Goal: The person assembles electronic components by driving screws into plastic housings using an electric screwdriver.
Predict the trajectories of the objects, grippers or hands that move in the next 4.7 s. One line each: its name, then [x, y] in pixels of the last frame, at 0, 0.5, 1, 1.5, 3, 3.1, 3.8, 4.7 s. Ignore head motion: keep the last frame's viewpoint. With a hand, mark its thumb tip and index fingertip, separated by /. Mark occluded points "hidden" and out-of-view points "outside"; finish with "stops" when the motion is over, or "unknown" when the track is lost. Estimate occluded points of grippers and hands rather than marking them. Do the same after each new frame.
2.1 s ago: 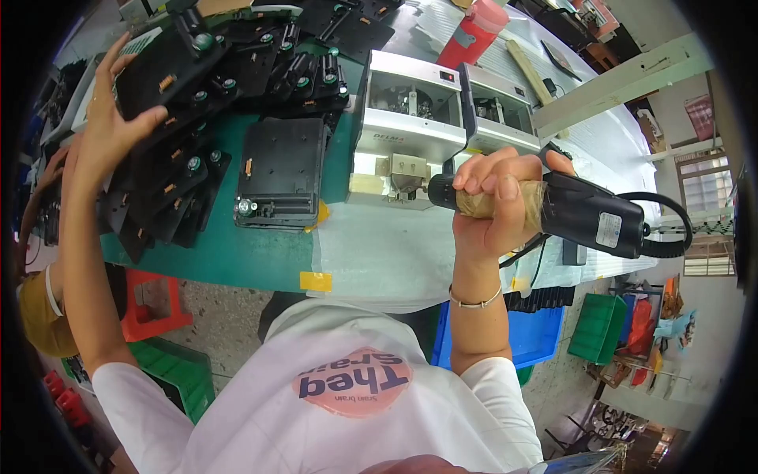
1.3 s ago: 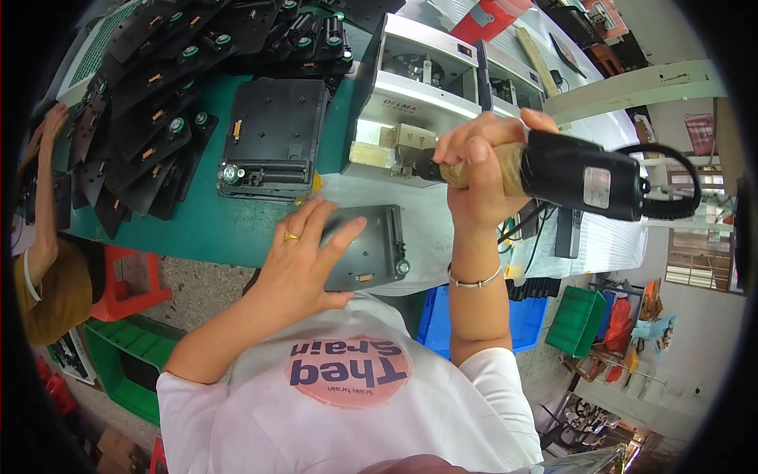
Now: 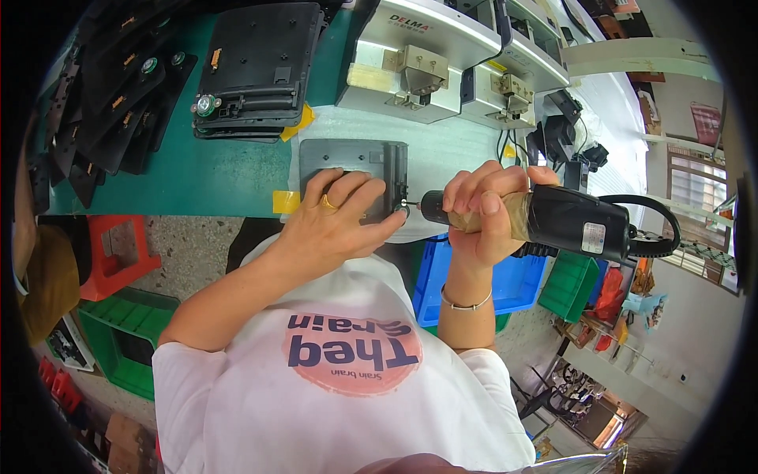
black electric screwdriver with taped grip: [533, 216] [515, 223] [517, 222] [504, 225] [585, 136] [584, 131] [533, 46] [523, 240]
left hand: [368, 237]/[399, 219] [367, 231]/[394, 221] [367, 228]/[396, 222] [372, 228]/[400, 219] [368, 226]/[397, 217] [369, 226]/[397, 216] [369, 225]/[391, 206] [369, 226]/[396, 207]
right hand: [488, 197]/[537, 165] [443, 191]/[507, 169] [452, 195]/[520, 161] [434, 198]/[496, 181] [530, 71]/[606, 73] [525, 67]/[601, 67] [453, 39]/outside [468, 216]/[528, 188]

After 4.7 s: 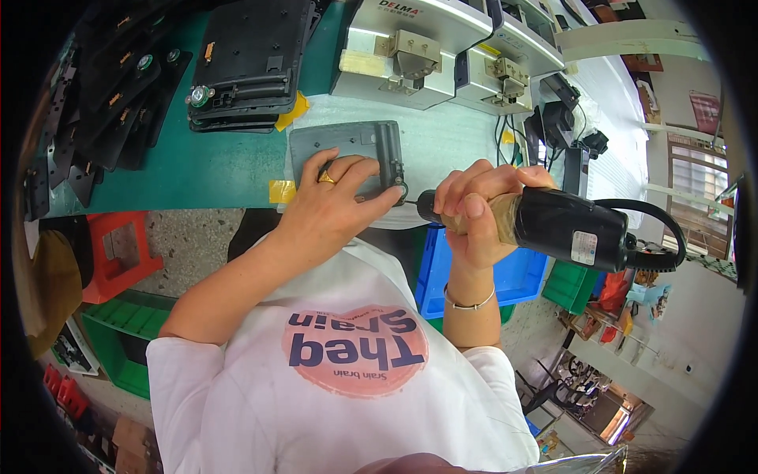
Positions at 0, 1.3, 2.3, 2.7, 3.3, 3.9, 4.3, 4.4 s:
black electric screwdriver with taped grip: [523, 220] [561, 248] [554, 238] [534, 213] [515, 209] [506, 232] [514, 235] [521, 213]
left hand: [367, 215]/[394, 195] [392, 224]/[400, 207] [388, 229]/[403, 200] [381, 223]/[399, 195] [380, 221]/[399, 194] [379, 217]/[399, 194] stops
right hand: [466, 197]/[527, 167] [516, 234]/[578, 194] [500, 222]/[572, 172] [478, 191]/[539, 151] [446, 191]/[516, 145] [449, 199]/[519, 185] [460, 185]/[544, 171] [459, 176]/[540, 161]

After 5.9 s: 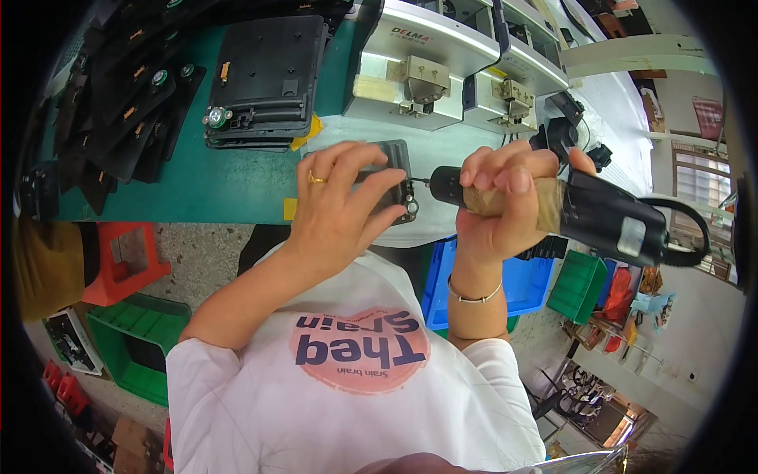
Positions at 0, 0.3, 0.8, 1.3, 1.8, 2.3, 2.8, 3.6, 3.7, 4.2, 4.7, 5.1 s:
black electric screwdriver with taped grip: [561, 206] [556, 237] [561, 240] [498, 220] [476, 216] [464, 228] [465, 219] [624, 179] [622, 170] [610, 153] [608, 130] [537, 208]
left hand: [391, 215]/[401, 181] [389, 206]/[391, 194] [389, 221]/[390, 207] [357, 238]/[366, 223] [352, 233]/[362, 225] [358, 228]/[362, 223] [359, 229]/[360, 221] [354, 242]/[358, 223] [354, 241]/[358, 222] [354, 242]/[358, 222] [353, 243]/[356, 217] [365, 229]/[367, 190]
right hand: [518, 165]/[578, 143] [498, 202]/[579, 164] [503, 214]/[578, 159] [428, 201]/[488, 154] [402, 202]/[461, 155] [389, 210]/[450, 181] [391, 204]/[454, 166] [605, 136]/[641, 146] [602, 126]/[639, 136] [586, 110]/[625, 118] [575, 98]/[614, 93] [499, 195]/[548, 145]

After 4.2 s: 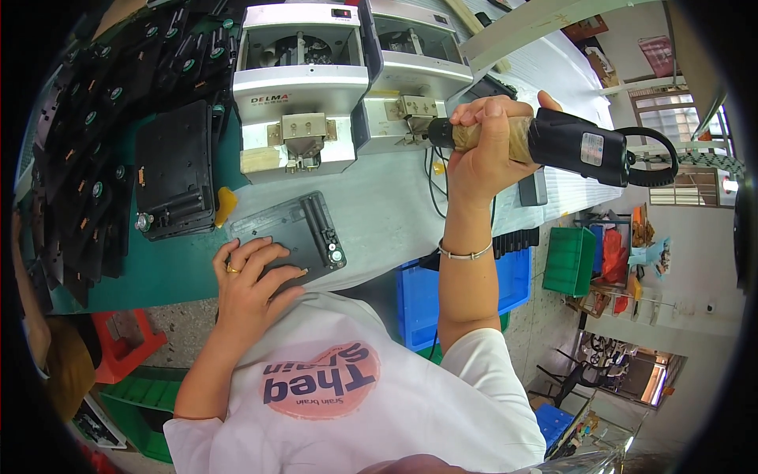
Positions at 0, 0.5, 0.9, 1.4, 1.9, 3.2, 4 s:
black electric screwdriver with taped grip: [533, 140] [523, 115] [429, 243] [355, 291] [352, 283] [332, 275] [406, 270]
left hand: [298, 294]/[294, 277] [299, 296]/[291, 273] [305, 280]/[294, 247] [307, 283]/[293, 248] [311, 283]/[295, 247] [312, 280]/[294, 241] [307, 281]/[301, 266]
right hand: [491, 101]/[544, 92] [471, 92]/[522, 68] [382, 241]/[431, 167] [297, 280]/[345, 227] [295, 274]/[347, 215] [280, 278]/[321, 220] [350, 257]/[400, 205]

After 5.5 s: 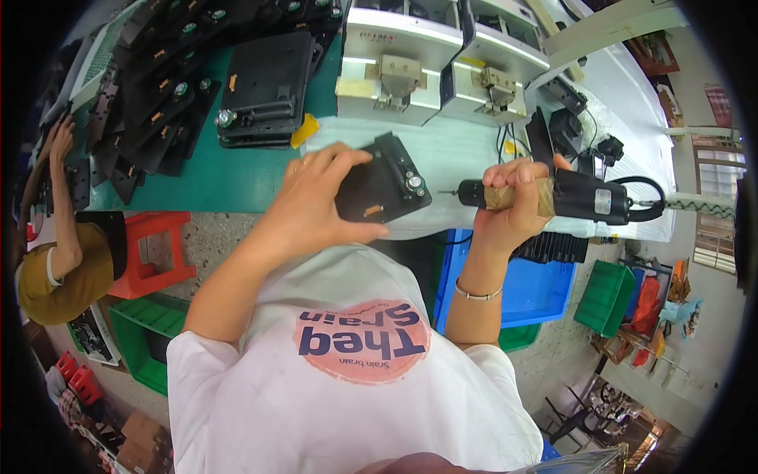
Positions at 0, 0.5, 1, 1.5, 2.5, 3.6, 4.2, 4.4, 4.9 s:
black electric screwdriver with taped grip: [554, 197] [538, 193] [523, 183] [528, 185] [541, 198] [515, 81] [508, 71] [510, 73] [525, 73]
black plastic housing plate: [379, 184] [350, 184] [245, 46] [259, 62] [256, 76] [256, 76] [256, 76] [256, 76] [269, 84]
black plastic housing plate: hidden [142, 10] [142, 10] [142, 10] [169, 0] [292, 199] [344, 186] [338, 176] [338, 176]
left hand: [370, 228]/[368, 159] [343, 231]/[348, 164] [280, 66]/[238, 26] [222, 53]/[238, 49] [167, 30]/outside [286, 279]/[264, 160] [340, 246]/[345, 184] [297, 185]/[273, 126] [242, 89]/[232, 59]
right hand: [521, 168]/[557, 151] [507, 166]/[540, 147] [485, 158]/[520, 138] [494, 160]/[529, 142] [512, 177]/[544, 151] [446, 55]/[506, 20] [433, 48]/[493, 3] [444, 55]/[504, 12] [467, 46]/[519, 12]

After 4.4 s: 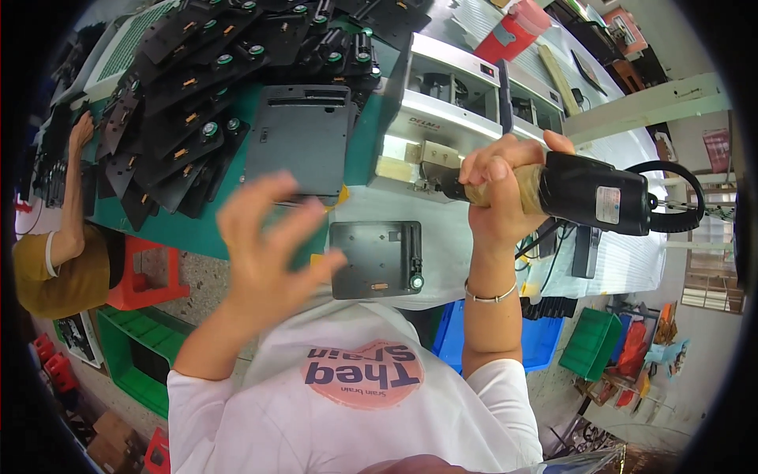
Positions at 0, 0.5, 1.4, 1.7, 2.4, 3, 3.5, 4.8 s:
black electric screwdriver with taped grip: [546, 188] [557, 186] [517, 124] [545, 188] [520, 263] [494, 272] [498, 275] [522, 181]
black plastic housing plate: [375, 258] [375, 258] [375, 258] [374, 248] [374, 239] stops
left hand: [330, 256]/[316, 202] [276, 143]/[266, 104] [363, 290]/[375, 270] [383, 295]/[400, 271] [389, 286]/[412, 276] stops
right hand: [491, 161]/[552, 125] [512, 153]/[563, 122] [456, 116]/[499, 74] [488, 169]/[534, 125] [482, 244]/[528, 208] [434, 253]/[503, 208] [439, 248]/[495, 236] [448, 153]/[502, 108]

